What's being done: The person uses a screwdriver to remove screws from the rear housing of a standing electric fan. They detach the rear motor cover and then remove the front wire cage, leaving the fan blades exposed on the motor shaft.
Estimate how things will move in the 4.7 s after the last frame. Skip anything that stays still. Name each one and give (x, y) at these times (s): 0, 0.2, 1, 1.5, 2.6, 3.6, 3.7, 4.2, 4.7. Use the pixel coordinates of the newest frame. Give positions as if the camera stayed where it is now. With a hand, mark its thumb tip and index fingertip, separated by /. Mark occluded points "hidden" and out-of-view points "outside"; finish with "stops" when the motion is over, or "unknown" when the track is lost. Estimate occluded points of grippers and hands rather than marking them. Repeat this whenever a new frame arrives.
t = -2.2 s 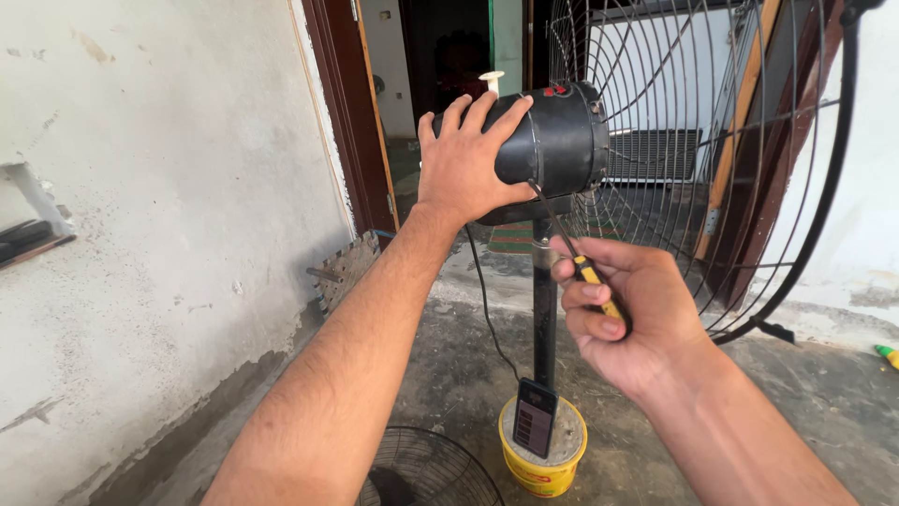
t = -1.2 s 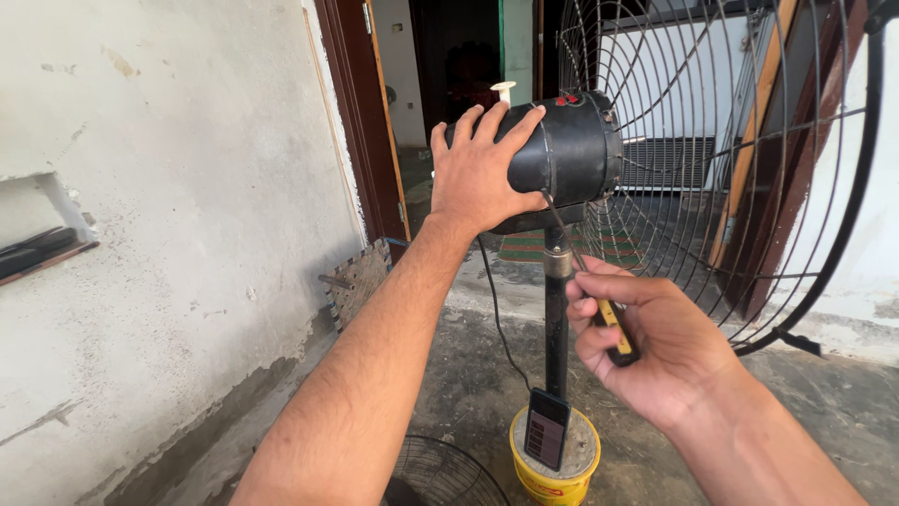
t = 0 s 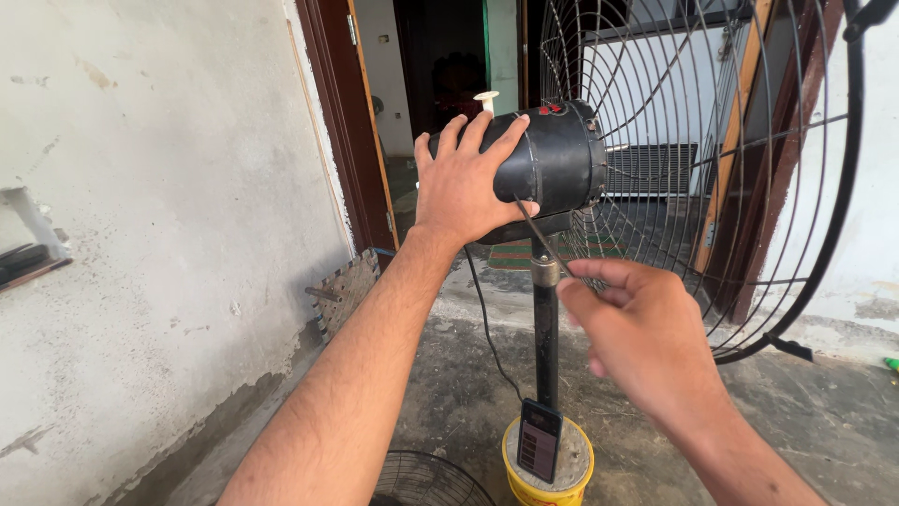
yellow and black screwdriver: (573, 278) (595, 291) (628, 275) (633, 267) (616, 247) (609, 247) (614, 247) stops
right hand: (579, 300)/(583, 279) (599, 296)/(593, 270) (629, 291)/(649, 264) (637, 287)/(639, 260) (628, 238)/(628, 242) (617, 258)/(625, 240) (627, 259)/(634, 243) (625, 257)/(634, 236) (622, 246)/(633, 232)

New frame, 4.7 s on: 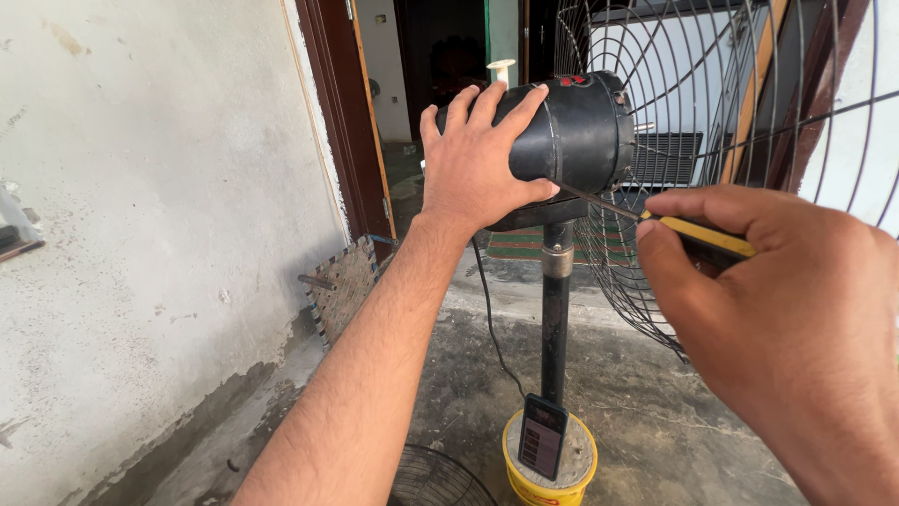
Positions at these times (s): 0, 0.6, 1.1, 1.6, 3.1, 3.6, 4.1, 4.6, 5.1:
yellow and black screwdriver: (649, 219) (656, 201) (674, 185) (655, 224) (649, 215) (649, 219) (639, 223) (651, 226) (650, 220)
left hand: (551, 198)/(542, 90) (548, 185)/(540, 73) (554, 179)/(544, 74) (553, 179)/(546, 71) (550, 205)/(543, 102) (547, 207)/(543, 102) (548, 206)/(545, 99) (550, 205)/(543, 99) (546, 202)/(537, 94)
right hand: (654, 223)/(665, 208) (672, 188)/(671, 185) (676, 199)/(695, 169) (651, 232)/(659, 212) (647, 226)/(657, 211) (654, 228)/(661, 217) (639, 231)/(647, 222) (655, 236)/(655, 197) (656, 235)/(663, 204)

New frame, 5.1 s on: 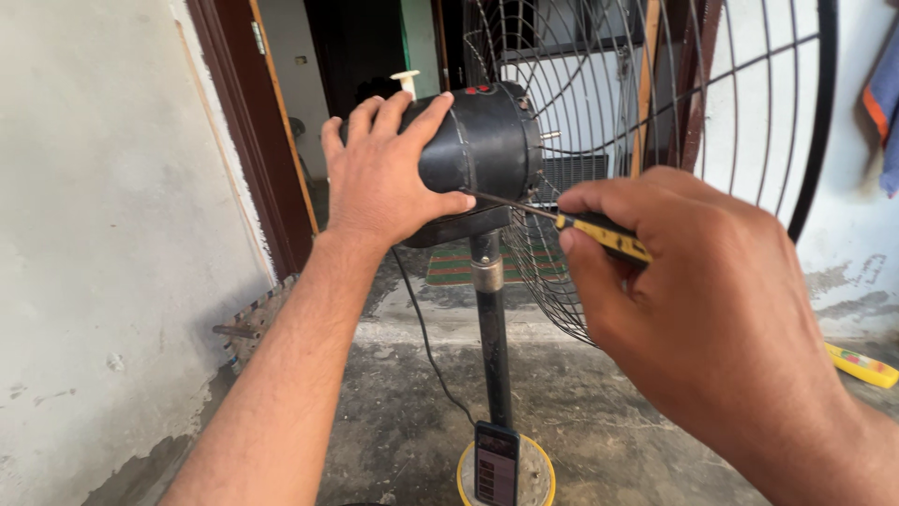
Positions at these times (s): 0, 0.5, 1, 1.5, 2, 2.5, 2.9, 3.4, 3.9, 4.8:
yellow and black screwdriver: (565, 221) (554, 218) (540, 224) (539, 216) (594, 282) (595, 292) (547, 277) (497, 306) (412, 256) (415, 191)
small metal screw: (465, 190) (445, 185) (437, 180) hidden hidden hidden hidden hidden (417, 163) hidden
left hand: (467, 214)/(444, 100) (461, 209)/(435, 95) (461, 207)/(435, 93) (437, 186)/(443, 181) (427, 179)/(423, 184) (438, 166)/(430, 184) (434, 168)/(436, 183) (446, 160)/(458, 197) (406, 200)/(419, 214) (424, 183)/(425, 171)
right hand: (573, 236)/(577, 202) (553, 230)/(569, 205) (551, 226)/(566, 198) (557, 240)/(561, 205) (604, 286)/(643, 272) (604, 301)/(643, 284) (556, 277)/(606, 213) (478, 298)/(476, 247) (478, 258)/(468, 253) (452, 172)/(438, 186)

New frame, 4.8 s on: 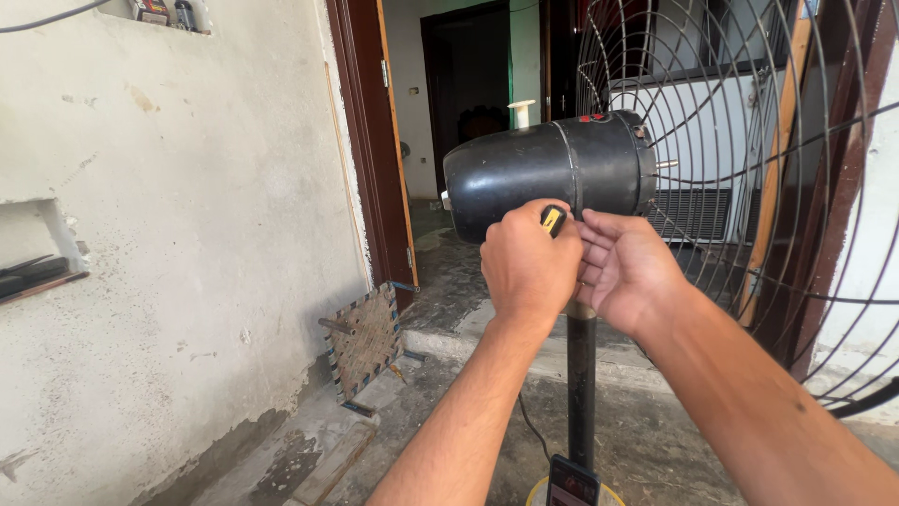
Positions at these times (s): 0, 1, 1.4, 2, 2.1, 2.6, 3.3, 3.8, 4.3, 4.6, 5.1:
yellow and black screwdriver: (553, 225) (505, 277) (492, 314) (496, 322) (497, 325) (498, 337) (519, 373) (544, 447) (564, 465) (578, 505) outside
small metal screw: hidden (563, 212) (565, 214) (562, 216) (565, 222) (577, 209) (589, 302) hidden hidden hidden hidden
left hand: (564, 219)/(565, 208) (538, 260)/(543, 248) (525, 301)/(530, 289) (529, 311)/(537, 301) (530, 313)/(537, 303) (531, 328)/(538, 318) (553, 366)/(560, 355) (575, 438)/(583, 425) (594, 454)/(599, 440) (584, 462)/(589, 450) (599, 460)/(601, 457)
right hand: (587, 211)/(569, 221) (569, 208)/(568, 215) (575, 211)/(571, 215) (575, 219)/(575, 216) (578, 220)/(573, 211) (591, 208)/(583, 210) (607, 287)/(598, 288) (603, 430)/(583, 422) (631, 477)/(617, 465) (634, 482)/(619, 470) (627, 499)/(622, 494)

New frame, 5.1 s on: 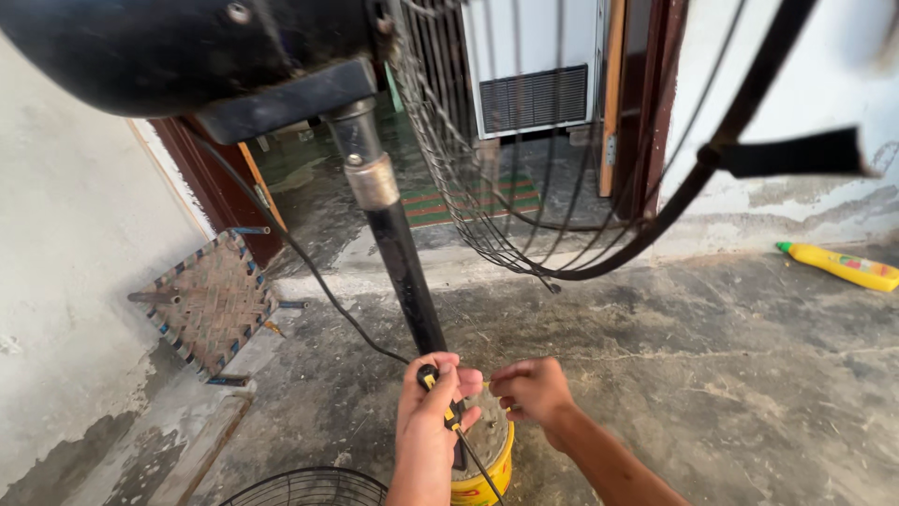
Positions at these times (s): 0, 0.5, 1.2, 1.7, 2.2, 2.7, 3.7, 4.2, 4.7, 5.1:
yellow and black screwdriver: (455, 427) (464, 418) (445, 407) (419, 404) (412, 399) (405, 399) (410, 395) (420, 382) (441, 317) (427, 300)
left hand: (446, 364)/(453, 358) (443, 357)/(450, 353) (417, 346)/(427, 344) (386, 343)/(397, 345) (383, 343)/(394, 342) (377, 339)/(390, 342) (392, 343)/(402, 334) (388, 330)/(412, 320) (424, 347)/(430, 345) (385, 326)/(380, 337)
right hand: (495, 389)/(492, 384) (483, 396)/(487, 393) (487, 381)/(483, 373) (488, 374)/(484, 368) (473, 347)/(478, 343) (456, 391)/(466, 340) (448, 356)/(448, 327) (405, 379)/(408, 377) (447, 301)/(448, 282) (448, 286)/(450, 273)

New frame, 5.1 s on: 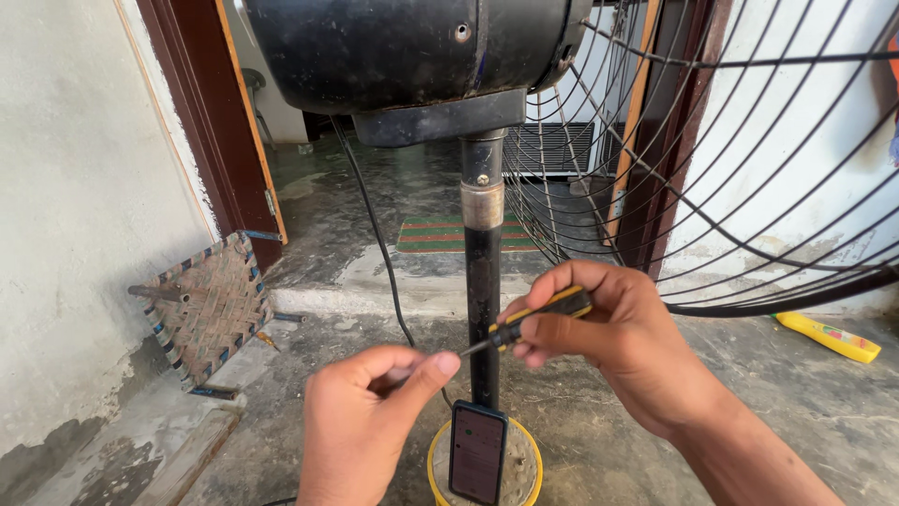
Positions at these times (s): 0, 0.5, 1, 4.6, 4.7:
yellow and black screwdriver: (499, 337) (508, 321) (572, 249) (806, 268) (821, 273)
left hand: (448, 361)/(436, 371) (494, 325)/(488, 307) (509, 239)/(468, 194) unknown
right hand: (531, 326)/(531, 312) (534, 323)/(539, 304) (665, 256)/(620, 220) (732, 268)/(724, 270) (739, 268)/(733, 266)

